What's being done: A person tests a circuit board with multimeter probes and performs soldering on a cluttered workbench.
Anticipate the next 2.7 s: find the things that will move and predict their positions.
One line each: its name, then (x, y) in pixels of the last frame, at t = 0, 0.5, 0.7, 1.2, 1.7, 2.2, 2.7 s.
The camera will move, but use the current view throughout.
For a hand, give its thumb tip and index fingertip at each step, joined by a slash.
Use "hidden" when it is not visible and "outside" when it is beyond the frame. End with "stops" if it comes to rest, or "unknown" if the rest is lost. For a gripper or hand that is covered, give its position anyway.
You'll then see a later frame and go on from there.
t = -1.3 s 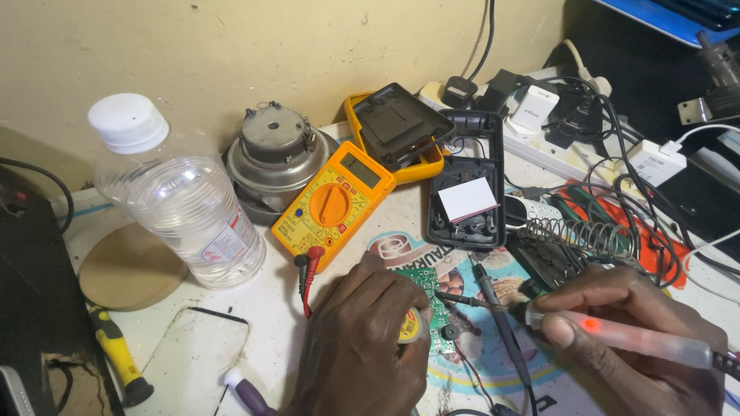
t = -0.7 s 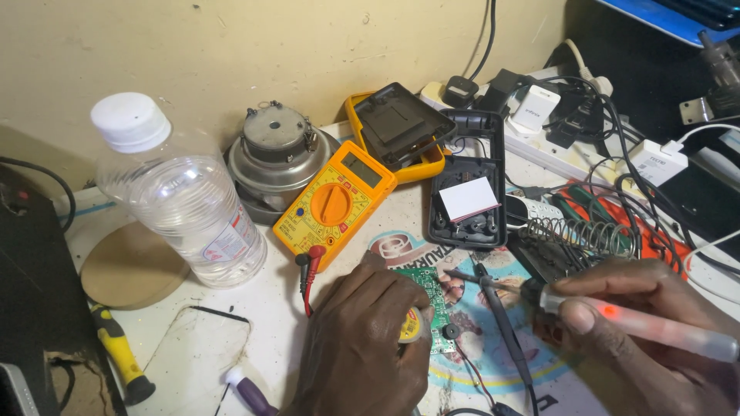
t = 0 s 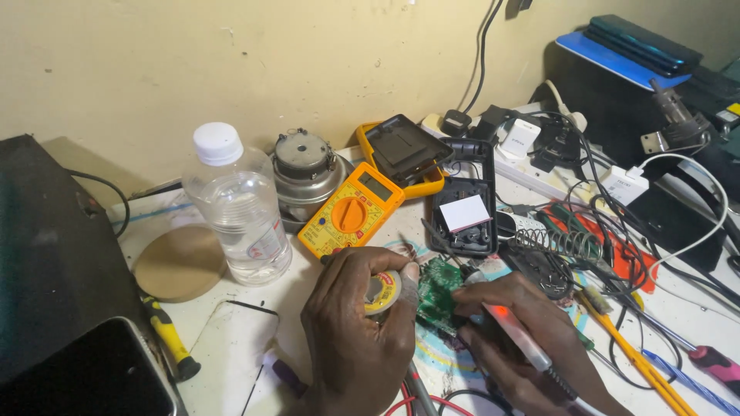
soldering iron with translucent handle: (497, 312) (509, 288) (501, 291) (507, 288) (572, 279) (564, 301) (563, 310)
solder spool with yellow label: (380, 291) (407, 307) (419, 319) (418, 323) (418, 331) stops
green circuit board: (438, 295) (462, 298) (456, 306) (442, 285) stops
left hand: (410, 270)/(404, 270) (425, 301)/(423, 293) (427, 323)/(430, 310) (423, 320)/(429, 313) (420, 333)/(434, 315) (422, 331)/(434, 313) (419, 336)/(428, 316)
right hand: (462, 331)/(455, 298) (487, 321)/(472, 269) (469, 323)/(463, 274) (468, 326)/(470, 272) (543, 284)/(551, 247) (560, 284)/(574, 299) (546, 293)/(567, 310)

